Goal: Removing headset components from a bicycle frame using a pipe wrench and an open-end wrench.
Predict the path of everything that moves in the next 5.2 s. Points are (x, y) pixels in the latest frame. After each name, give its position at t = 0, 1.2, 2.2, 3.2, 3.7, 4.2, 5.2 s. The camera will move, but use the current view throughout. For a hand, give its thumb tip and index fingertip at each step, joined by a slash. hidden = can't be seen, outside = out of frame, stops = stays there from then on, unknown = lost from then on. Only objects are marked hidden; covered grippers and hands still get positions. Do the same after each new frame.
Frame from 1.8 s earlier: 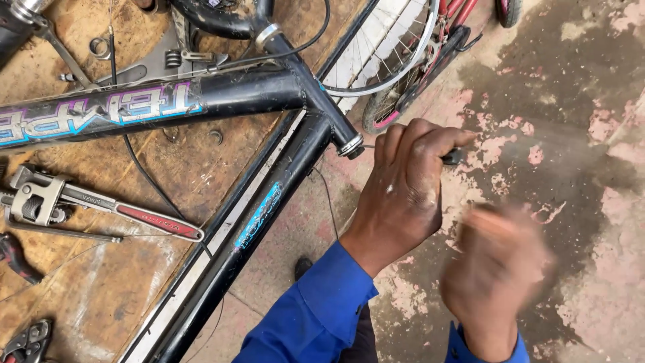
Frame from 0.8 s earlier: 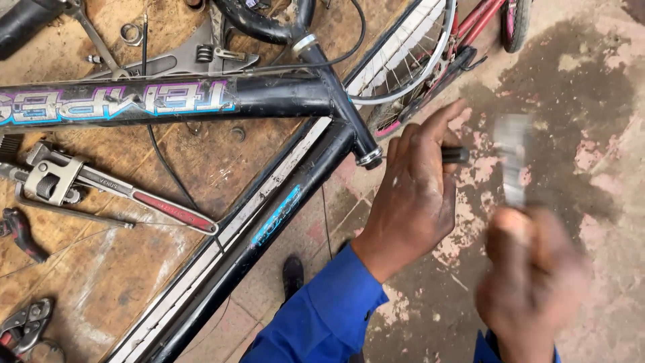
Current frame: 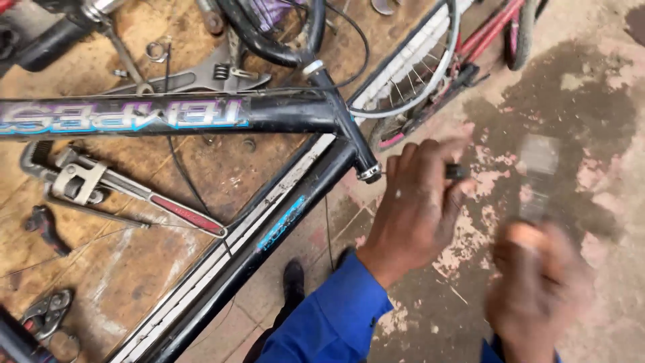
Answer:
silver open-end wrench: (534, 197) (548, 238) (556, 234) (559, 192) (600, 174) (536, 202) (544, 259)
black-handled screwdriver: (450, 171) (494, 188) (481, 178) (460, 157) (454, 172) (436, 148) (465, 213)
left hand: (463, 173)/(467, 135) (513, 190)/(496, 190) (478, 179)/(488, 177) (461, 161)/(471, 154) (443, 171)/(460, 167) (442, 157)/(460, 145) (443, 202)/(476, 201)
right hand: (514, 217)/(509, 257) (548, 265)/(525, 294) (553, 267)/(524, 292) (557, 233)/(527, 266) (593, 217)/(541, 261) (537, 240)/(511, 282) (548, 302)/(522, 330)

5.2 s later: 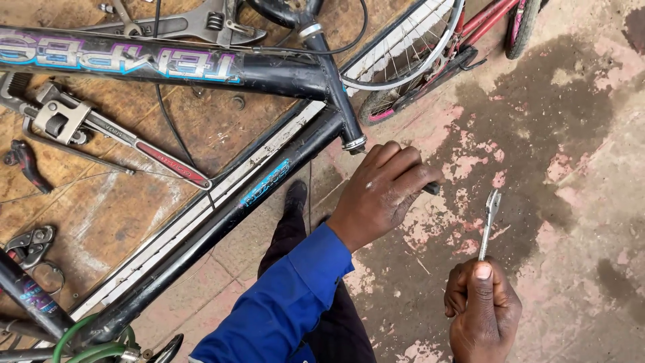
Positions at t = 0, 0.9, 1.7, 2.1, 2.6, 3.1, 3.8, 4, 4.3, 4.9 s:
silver open-end wrench: (487, 232) (519, 222) (497, 210) (479, 206) (472, 205) (477, 204) (475, 203) (475, 203) (426, 194) (460, 218)
black-handled screwdriver: (428, 187) (390, 158) (419, 183) (414, 175) (423, 182) (422, 171) (413, 166) (404, 162) (391, 171) (418, 208)
left hand: (411, 175)/(439, 177) (390, 162)/(403, 152) (406, 172)/(423, 172) (401, 164)/(416, 166) (399, 174)/(423, 169) (411, 164)/(424, 163) (397, 163)/(415, 154) (397, 169)/(414, 157) (385, 174)/(397, 171) (421, 197)/(439, 189)
right hand: (483, 267)/(459, 288) (472, 249)/(454, 261) (473, 240)/(454, 263) (459, 237)/(441, 261) (456, 237)/(438, 264) (462, 237)/(447, 266) (474, 293)/(486, 282) (452, 271)/(455, 262) (427, 225)/(416, 263) (455, 243)/(445, 282)

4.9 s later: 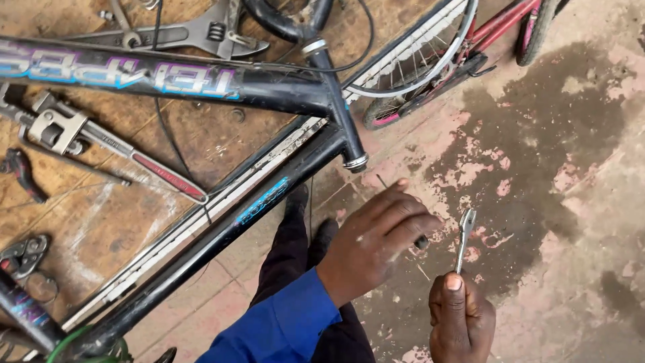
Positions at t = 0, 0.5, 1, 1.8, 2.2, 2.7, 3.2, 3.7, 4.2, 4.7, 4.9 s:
silver open-end wrench: (462, 249) (484, 268) (476, 268) (564, 344) (522, 327) (477, 277) (504, 278) (509, 271) (488, 254) (500, 257) (504, 264)
black-handled screwdriver: (417, 239) (429, 215) (436, 212) (410, 190) (406, 208) (402, 205) (393, 204) (417, 176) (394, 173) (413, 176) (424, 178)
left hand: (421, 228)/(440, 221) (405, 204)/(442, 199) (400, 214)/(444, 192) (405, 197)/(430, 188) (418, 222)/(427, 213) (412, 227)/(423, 220) (404, 221)/(411, 206) (432, 214)/(436, 196) (407, 195)/(413, 189) (423, 193)/(431, 184) (434, 196)/(435, 186)
right hand: (455, 277)/(443, 316) (477, 294)/(457, 332) (469, 295)/(451, 334) outside/(522, 342) outside/(494, 337) (455, 330)/(449, 305) (464, 327)/(453, 298) (480, 316)/(452, 303) (476, 290)/(448, 282) (491, 298)/(458, 290) (494, 303)/(463, 295)

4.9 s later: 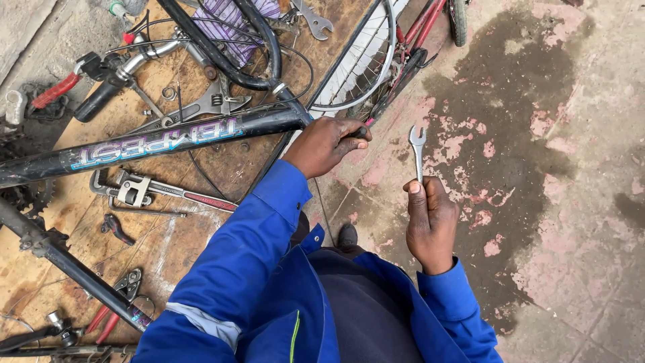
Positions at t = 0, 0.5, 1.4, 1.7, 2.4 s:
silver open-end wrench: (418, 163) (416, 164) (450, 137) (434, 156) (418, 152)
black-handled screwdriver: (359, 132) (365, 126) (370, 134) (364, 147) (356, 134)
right hand: (419, 186)/(406, 191) (421, 186)/(409, 191) (424, 165)/(415, 171) (417, 172)/(411, 180) (393, 174)/(392, 182)

